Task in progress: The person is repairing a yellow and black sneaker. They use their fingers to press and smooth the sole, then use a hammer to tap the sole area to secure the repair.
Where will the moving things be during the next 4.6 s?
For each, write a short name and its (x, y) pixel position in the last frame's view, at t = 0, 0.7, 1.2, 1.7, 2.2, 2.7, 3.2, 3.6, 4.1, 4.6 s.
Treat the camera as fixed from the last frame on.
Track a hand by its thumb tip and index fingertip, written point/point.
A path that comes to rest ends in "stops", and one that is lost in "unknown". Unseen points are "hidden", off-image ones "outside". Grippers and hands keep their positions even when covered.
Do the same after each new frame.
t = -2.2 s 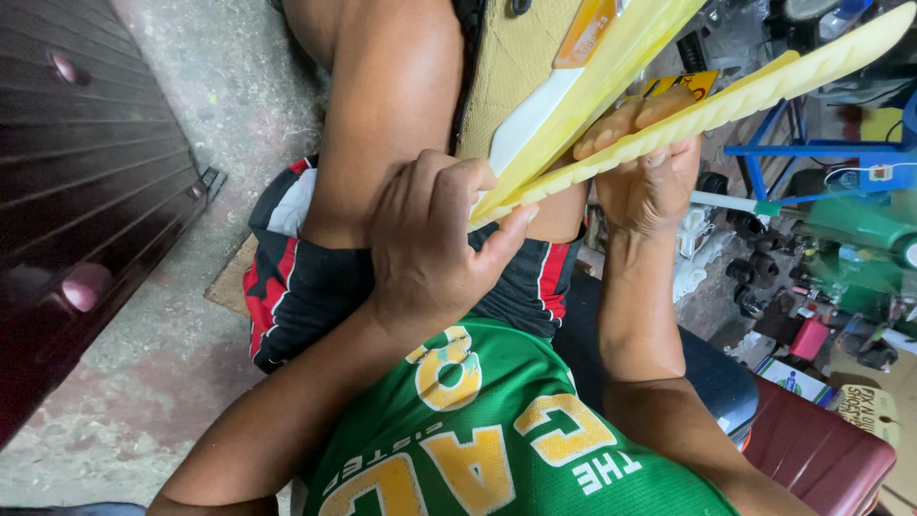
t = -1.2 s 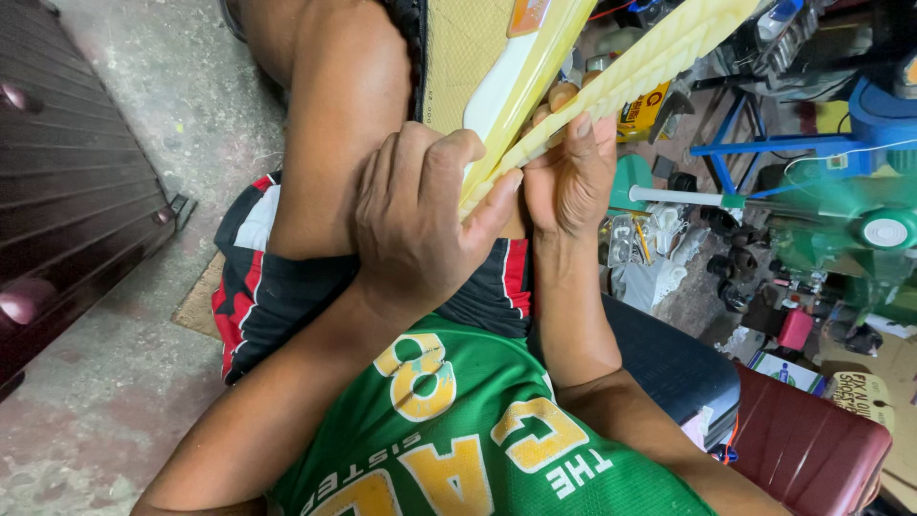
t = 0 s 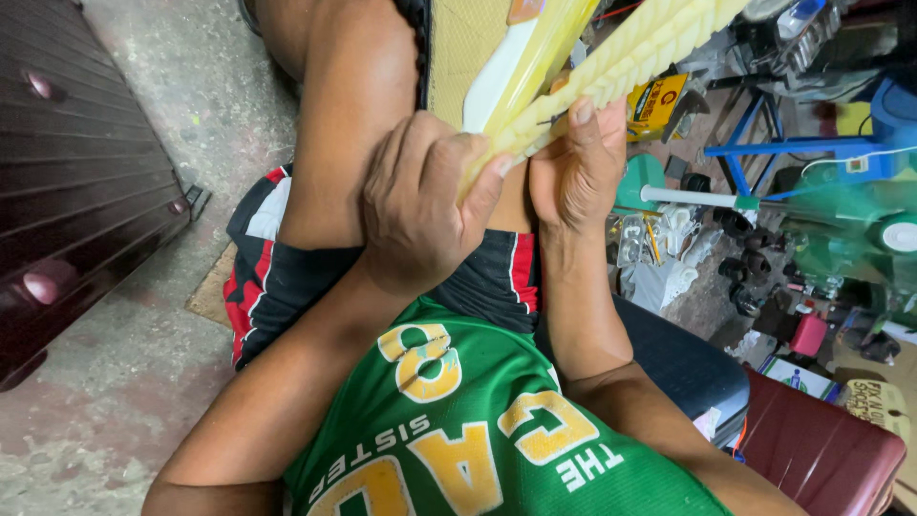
yellow and black sneaker: (502, 72) (507, 60) (507, 61) (507, 56) (516, 56) (515, 53) (500, 54) (499, 49) (488, 42) (500, 41)
left hand: (507, 158)/(476, 139) (502, 173)/(471, 138) (498, 170)/(470, 143) (488, 173)/(483, 145) (496, 194)/(478, 171) (486, 186)/(478, 158) (468, 170)/(455, 159) (464, 163)/(462, 139) (459, 148)/(450, 117) (488, 146)/(481, 113)
right hand: (580, 107)/(594, 64) (579, 133)/(616, 61) (564, 126)/(596, 67) (568, 151)/(610, 99) (638, 128)/(653, 78) (581, 149)/(634, 94) (560, 140)/(648, 69) (557, 132)/(648, 71) (573, 163)/(642, 82) (588, 112)/(628, 51)

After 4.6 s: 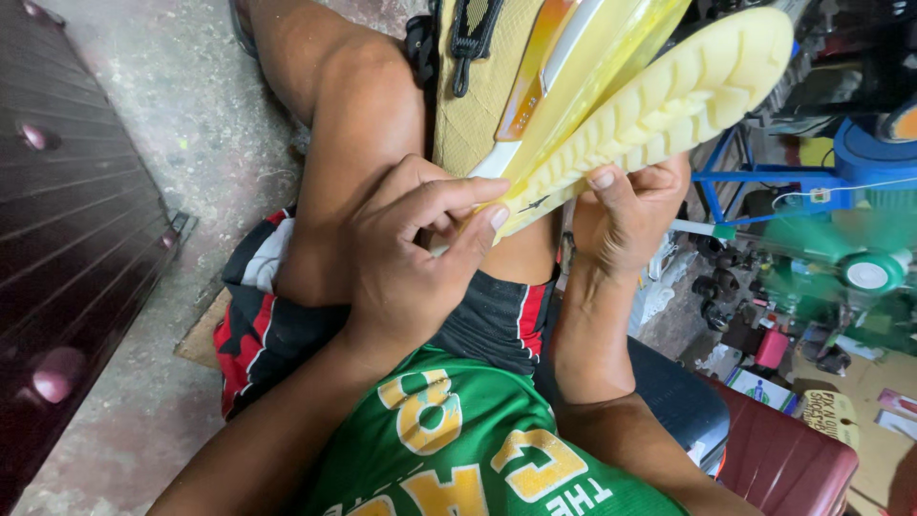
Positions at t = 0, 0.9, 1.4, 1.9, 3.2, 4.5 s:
yellow and black sneaker: (516, 100) (542, 96) (541, 100) (544, 100) (565, 75) (565, 84)
left hand: (505, 209)/(501, 180) (545, 221)/(540, 183) (551, 219)/(545, 182) (544, 217)/(542, 186) (586, 187)/(570, 145) (590, 193)/(579, 160)
right hand: (598, 169)/(635, 108) (614, 165)/(642, 106) (617, 157)/(648, 95) (616, 165)/(647, 100) (648, 156)/(668, 95) (653, 188)/(681, 157)

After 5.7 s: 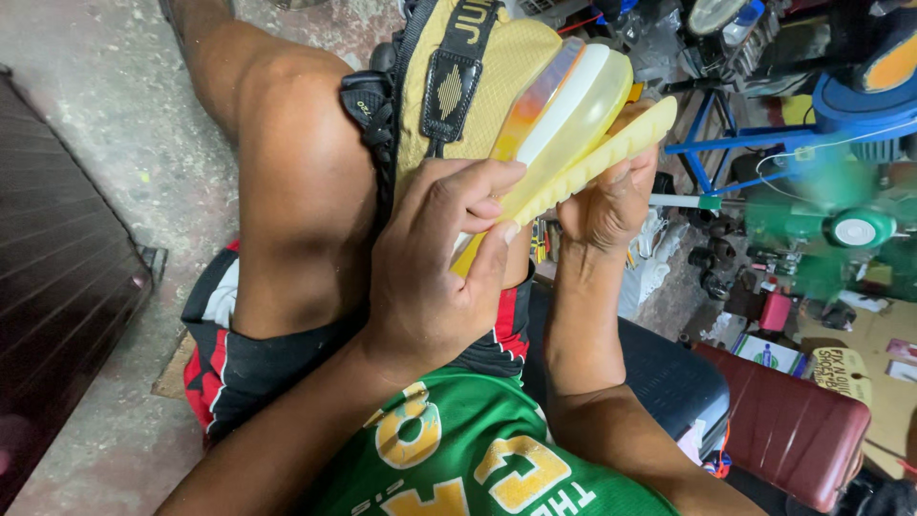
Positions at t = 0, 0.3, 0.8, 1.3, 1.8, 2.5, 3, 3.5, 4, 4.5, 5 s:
yellow and black sneaker: (502, 122) (500, 118) (500, 120) (490, 120) (498, 123) (491, 132) (538, 147) (525, 162) (530, 175) (520, 194) (525, 179)
left hand: (503, 227)/(505, 172) (512, 220)/(507, 160) (510, 219)/(508, 167) (486, 214)/(496, 163) (501, 223)/(510, 164) (497, 229)/(492, 180) (519, 140)/(556, 81) (560, 162)/(596, 85) (558, 267)/(587, 195) (525, 277)/(518, 247) (530, 270)/(516, 236)
right hand: (617, 164)/(625, 113) (625, 165)/(620, 109) (615, 166)/(618, 138) (623, 161)/(619, 106) (625, 163)/(624, 128) (606, 161)/(638, 99) (638, 160)/(629, 115) (606, 156)/(597, 139) (553, 249)/(608, 215) (532, 278)/(578, 224) (535, 276)/(570, 224)

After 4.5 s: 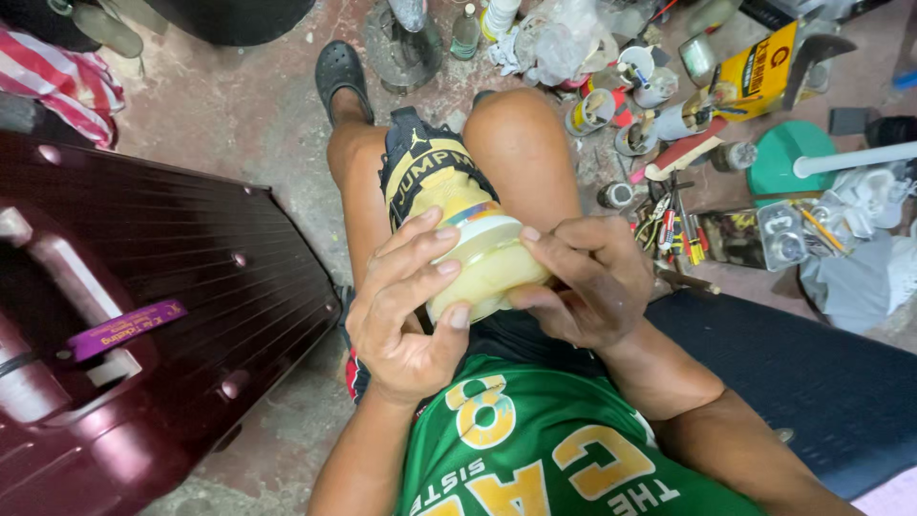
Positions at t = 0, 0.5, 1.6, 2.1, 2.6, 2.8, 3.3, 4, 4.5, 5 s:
yellow and black sneaker: (458, 222) (464, 208) (459, 199) (393, 245) (375, 250) (375, 245) (382, 239) (378, 224) stops
left hand: (463, 292)/(452, 268) (472, 285)/(451, 260) (533, 297)/(478, 221) (327, 320)/(299, 254) (331, 328)/(289, 271) (338, 316)/(297, 270) (342, 309)/(305, 275) (324, 301)/(319, 284) (327, 304)/(319, 290) (343, 286)/(324, 284)
right hand: (504, 290)/(532, 235) (504, 287)/(524, 237) (520, 271)/(504, 230) (425, 259)/(417, 151) (390, 271)/(397, 195) (389, 273)/(397, 191) (391, 274)/(402, 187) (367, 309)/(377, 291) (366, 311)/(380, 301) (362, 309)/(377, 301)

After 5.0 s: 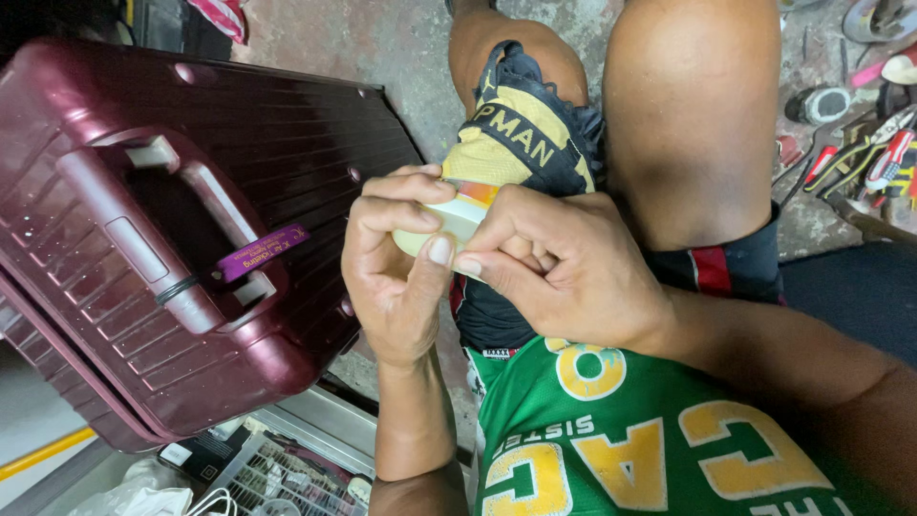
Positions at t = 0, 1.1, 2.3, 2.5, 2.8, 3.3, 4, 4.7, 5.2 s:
yellow and black sneaker: (502, 165) (495, 190) (476, 180) (467, 186) (478, 189) (640, 123) (648, 95) (637, 82) (606, 88)
left hand: (447, 235)/(428, 228) (392, 222)/(357, 154) (441, 237)/(339, 171) (431, 226)/(329, 160) (396, 220)/(329, 157) (421, 232)/(446, 161) (591, 169)/(550, 75) (563, 174)/(463, 87) (561, 198)/(431, 95)
right hand: (465, 262)/(483, 257) (530, 208)/(581, 61) (525, 284)/(529, 170) (528, 356)/(522, 242) (595, 302)/(585, 196) (796, 100)/outside outside (629, 155)/outside (622, 154)/outside

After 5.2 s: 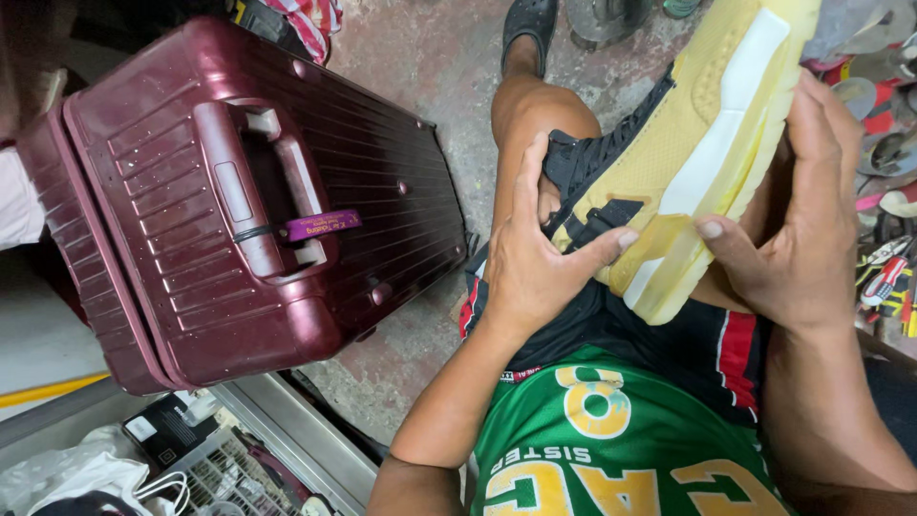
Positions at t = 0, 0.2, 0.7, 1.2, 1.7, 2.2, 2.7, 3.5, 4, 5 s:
yellow and black sneaker: (688, 165) (679, 158) (678, 177) (619, 149) (609, 156) (606, 153) (606, 149) (598, 155) (598, 153) (618, 154)
left hand: (628, 244)/(534, 140) (633, 242)/(544, 143) (622, 233)/(566, 156) (585, 228)/(529, 164) (583, 223)/(531, 156) (577, 225)/(526, 162) (566, 232)/(518, 164) (578, 224)/(524, 157) (575, 228)/(525, 161) (589, 237)/(538, 172)
right hand: (689, 218)/(794, 105) (702, 224)/(776, 145) (717, 210)/(743, 139) (689, 220)/(717, 179) (664, 233)/(675, 203) (650, 234)/(669, 196) (667, 210)/(674, 187) (653, 193)/(672, 172) (669, 170)/(679, 171) (684, 134)/(699, 124)

